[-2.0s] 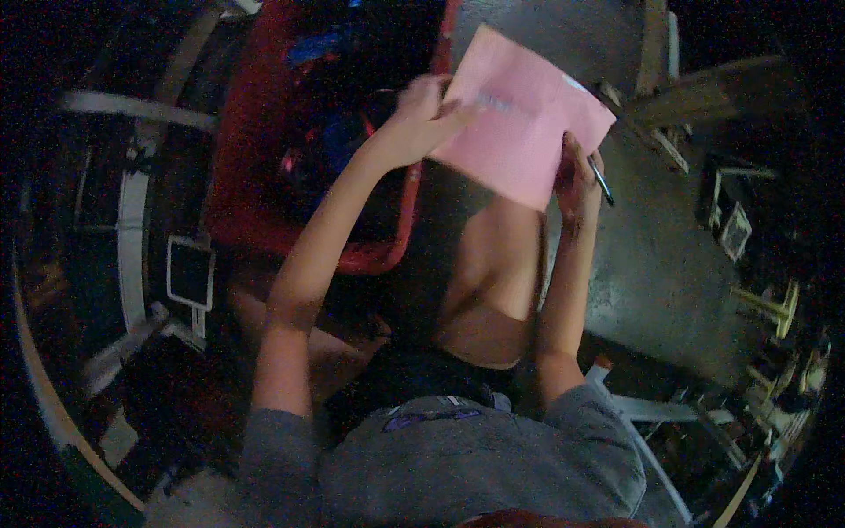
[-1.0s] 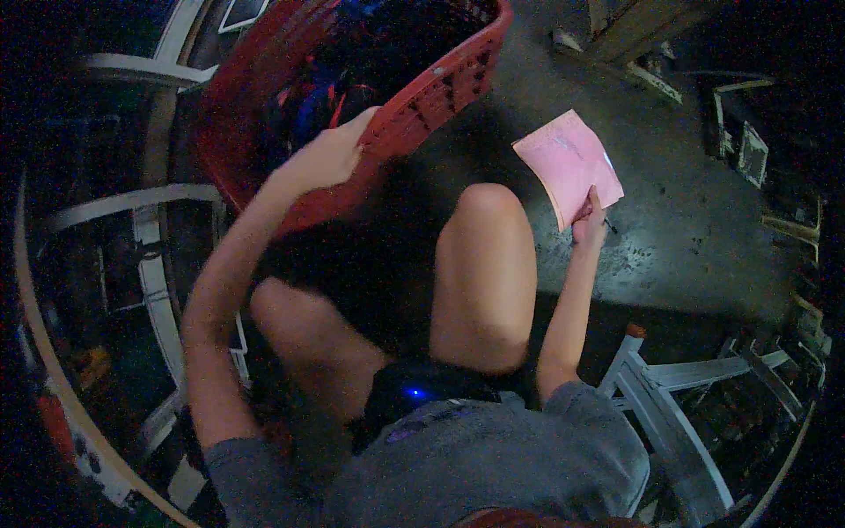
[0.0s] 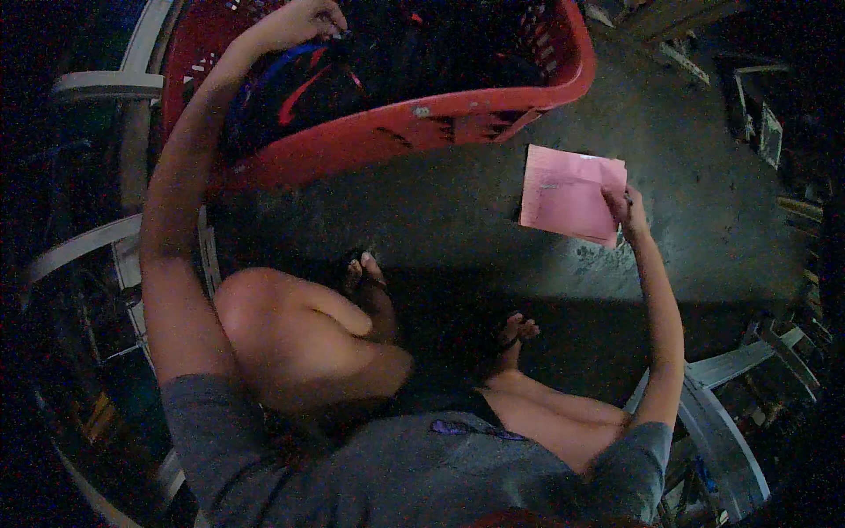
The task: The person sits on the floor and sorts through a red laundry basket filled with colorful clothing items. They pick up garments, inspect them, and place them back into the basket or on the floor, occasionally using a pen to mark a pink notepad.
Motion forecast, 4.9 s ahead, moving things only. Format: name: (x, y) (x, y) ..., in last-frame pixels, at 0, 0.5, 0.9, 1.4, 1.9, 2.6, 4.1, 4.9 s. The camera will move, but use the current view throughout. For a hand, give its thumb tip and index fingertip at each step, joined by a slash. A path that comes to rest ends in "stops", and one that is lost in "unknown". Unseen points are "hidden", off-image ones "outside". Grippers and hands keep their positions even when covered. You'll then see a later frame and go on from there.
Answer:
pink notepad: (572, 194) (593, 169) (593, 168) (600, 180) stops
black and teal pen: (629, 201) (632, 171) (615, 187) (588, 186) (492, 158) (503, 265) (585, 253) (558, 282)
bundle of black, red and blue fabric pieces: (330, 73) (343, 68) (353, 71) (359, 61) (451, 79) (449, 233) hidden (405, 249)
bundle of black, red and blue fabric pieces: hidden hidden hidden hidden hidden (307, 95) (553, 219) (517, 249)
left hand: (336, 35)/(344, 20) (349, 28)/(356, 28) (390, 68)/(373, 32) outside (385, 138)/(368, 38) (281, 47)/(265, 38) (506, 258)/(565, 240) (419, 296)/(418, 249)
right hand: (608, 189)/(607, 188) (627, 171)/(639, 162) (606, 174)/(628, 169) (583, 151)/(593, 138) (419, 163)/(431, 104) (489, 274)/(491, 246) (544, 254)/(540, 210) (527, 285)/(541, 211)

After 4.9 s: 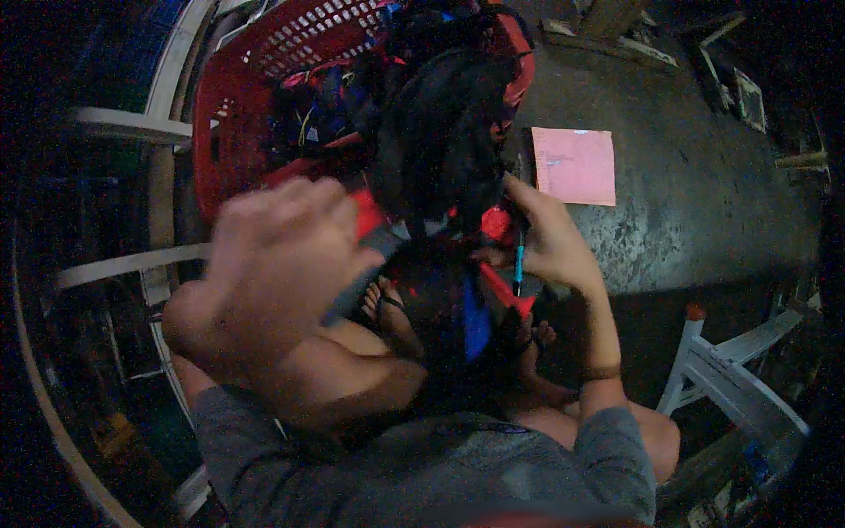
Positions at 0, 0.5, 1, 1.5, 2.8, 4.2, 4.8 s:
black and teal pen: (520, 244) (477, 241) (502, 209) (507, 202) (498, 233) hidden (548, 208)
bundle of black, red and blue fabric pieces: (442, 185) (453, 229) (455, 248) stops
black, red and blue fabric bundle with yellow tie: (317, 116) (317, 116) (302, 84) (272, 75) (444, 108) (527, 151) (447, 137)
left hand: (349, 230)/(340, 179) (292, 119)/(306, 76) (295, 114)/(310, 81) (244, 87)/(248, 68) (453, 184)/(439, 120) (448, 157)/(453, 127) (392, 180)/(404, 175)
right hand: (490, 254)/(486, 172) (479, 245)/(458, 207) (479, 222)/(481, 160) (471, 211)/(479, 154) (424, 212)/(443, 182) (591, 127)/(540, 131) (494, 212)/(523, 116)

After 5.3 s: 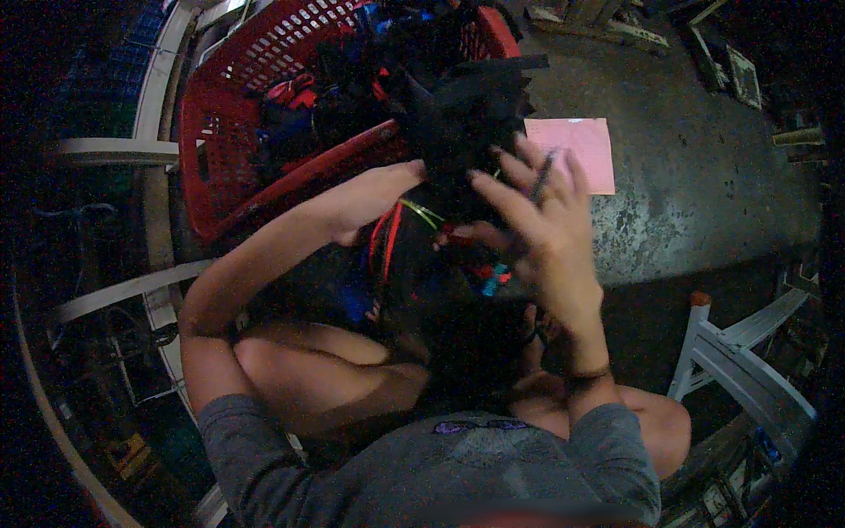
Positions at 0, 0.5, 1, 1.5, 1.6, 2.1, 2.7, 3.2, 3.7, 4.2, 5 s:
black and teal pen: (522, 222) (520, 208) (513, 203) (668, 164) (661, 168) (584, 142) (573, 151) (572, 148) (573, 148) (557, 168) hidden
black, red and blue fabric bundle with yellow tie: (429, 185) (436, 180) (437, 180) (420, 196) (416, 198) (390, 225) (389, 228) (387, 229) (391, 229) (430, 240) (576, 243)
black strap piece: hidden hidden (474, 121) (644, 146) (643, 142) (640, 135) stops
left hand: (418, 162)/(431, 169) (430, 174)/(451, 191) (422, 176)/(437, 174) (408, 203)/(411, 209) (399, 217)/(405, 225) (378, 231)/(395, 245) (365, 228)/(384, 245) (366, 214)/(386, 231) (378, 201)/(399, 219) (421, 237)/(437, 257) (335, 43)/(339, 29)
right hand: (484, 223)/(483, 171) (483, 204)/(500, 174) (472, 221)/(478, 192) (653, 142)/(656, 144) (652, 155)/(656, 157) (550, 128)/(552, 131) (549, 124)/(552, 141) (548, 123)/(552, 136) (547, 125)/(550, 139) (522, 158)/(515, 160) (610, 292)/(615, 261)

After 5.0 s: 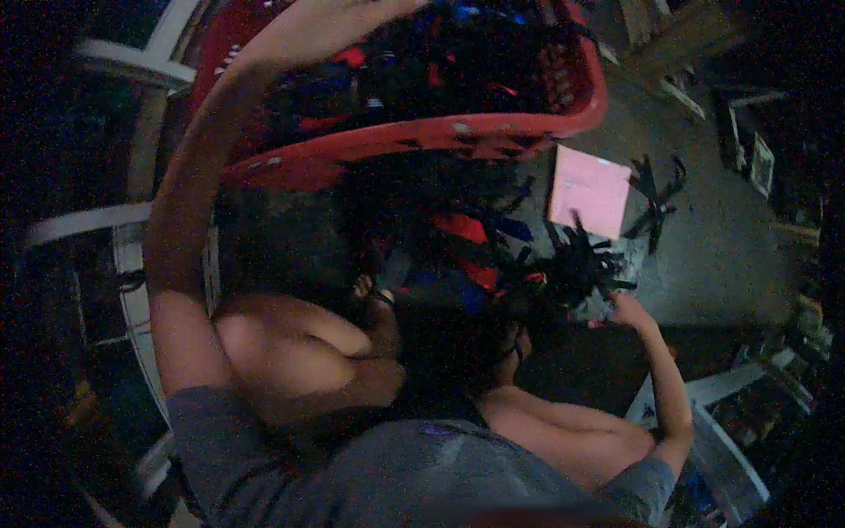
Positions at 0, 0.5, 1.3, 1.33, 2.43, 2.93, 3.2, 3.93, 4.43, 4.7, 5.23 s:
black and teal pen: hidden hidden hidden hidden (646, 244) (624, 268) (631, 259) (576, 297) (576, 301) (575, 307) (570, 314)
black, red and blue fabric bundle with yellow tie: (570, 271) (572, 272) (615, 243) (621, 221) (595, 225) (596, 236) (592, 232) (565, 279) (551, 284) stops
black, gray, blue and red fabric bundle: hidden hidden hidden hidden hidden hidden hidden (340, 95) (340, 95) (338, 83) (344, 52)
left hand: (419, 12)/outside (355, 104)/(363, 62) (603, 256)/(605, 218) (608, 242)/(610, 218) (591, 223)/(576, 218) (599, 224)/(587, 234) (587, 239)/(574, 234) (578, 219)/(563, 208) (347, 84)/(354, 55) (343, 62)/(366, 47) (385, 29)/(388, 29)
right hand: (594, 324)/(603, 295) (590, 314)/(591, 298) (636, 207)/(614, 210) (652, 201)/(627, 201) (628, 235)/(615, 228) (627, 235)/(617, 235) (611, 241)/(601, 232) (584, 308)/(584, 270) (584, 314)/(576, 283) (577, 327)/(577, 292) (564, 327)/(560, 294)

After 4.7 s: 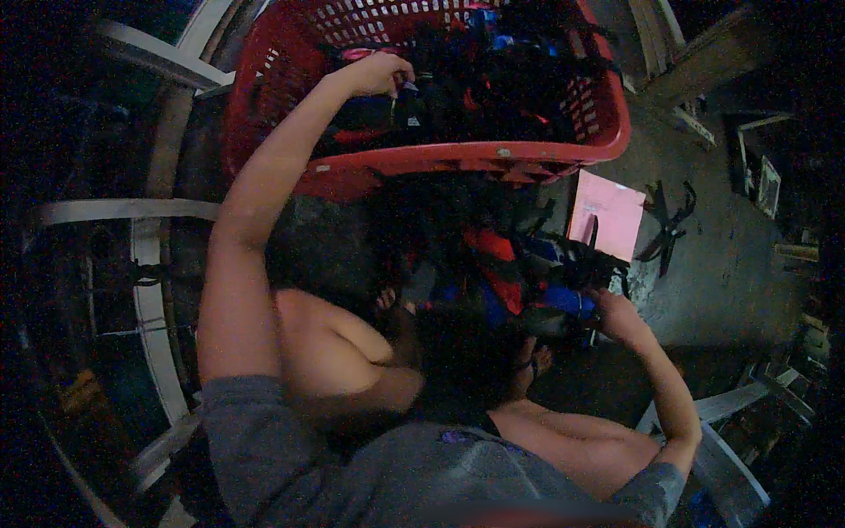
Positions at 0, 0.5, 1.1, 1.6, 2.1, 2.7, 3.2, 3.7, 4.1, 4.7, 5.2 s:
black and teal pen: (589, 306) (584, 311) (601, 301) (626, 284) (636, 227) (628, 249) (624, 262) (631, 265) (606, 312) (605, 324) (594, 349)
black, red and blue fabric bundle with yellow tie: (568, 288) (566, 287) (567, 291) (583, 317) stops
black, gray, blue and red fabric bundle: (403, 112) (405, 88) (414, 101) (353, 63) (626, 248) (579, 283) (565, 248) (595, 258) (581, 297) (591, 296) (590, 307)
left hand: (393, 92)/(411, 80) (427, 66)/(429, 65) (397, 106)/(395, 66) (354, 75)/(390, 88) (572, 200)/(578, 216) (539, 266)/(527, 231) (539, 232)/(536, 258) (565, 296)/(552, 290) (573, 267)/(571, 282) (590, 289)/(556, 266) (590, 291)/(564, 270)
right hand: (591, 323)/(590, 292) (579, 323)/(575, 294) (584, 314)/(577, 288) (613, 277)/(611, 249) (591, 269)/(612, 172) (603, 269)/(595, 254) (606, 257)/(588, 257) (590, 293)/(614, 247) (581, 323)/(603, 285) (596, 324)/(609, 296) (598, 334)/(600, 321)

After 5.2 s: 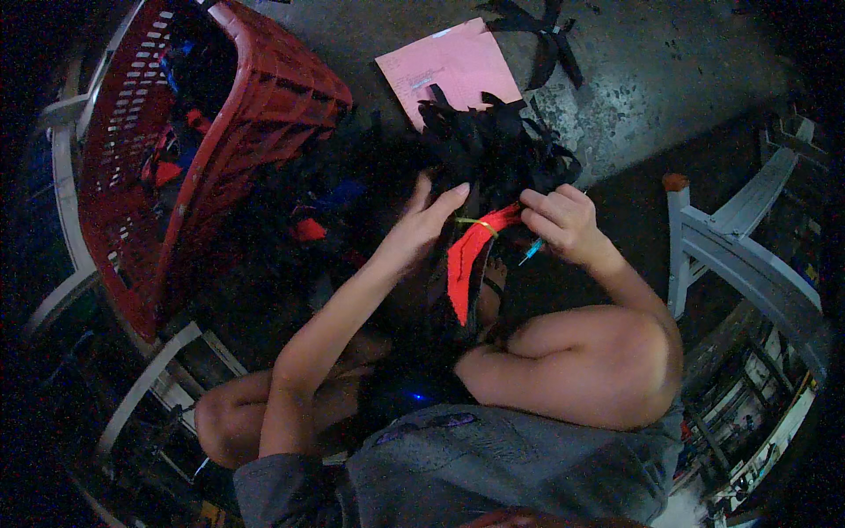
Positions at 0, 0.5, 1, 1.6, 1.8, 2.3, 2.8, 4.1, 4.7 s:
black and teal pen: (532, 251) (529, 263) (536, 226) (575, 235) (534, 239) (550, 167) (560, 201) (504, 209) (511, 198)
black, gray, blue and red fabric bundle: (482, 205) (485, 210) (483, 197) (505, 189) (499, 159) (479, 179) (482, 173) (473, 173) (464, 173)
left hand: (467, 185)/(440, 171) (463, 194)/(451, 169) (475, 196)/(440, 160) (460, 162)/(461, 147) (472, 156)/(459, 140) (441, 158)/(428, 158) (480, 174)/(447, 142) (461, 180)/(419, 137) (444, 174)/(405, 145)
right hand: (528, 226)/(518, 209) (525, 238)/(511, 226) (529, 216)/(514, 196) (544, 220)/(538, 205) (522, 230)/(512, 218) (519, 173)/(525, 156) (525, 182)/(528, 162) (509, 207)/(486, 186) (503, 199)/(492, 177)

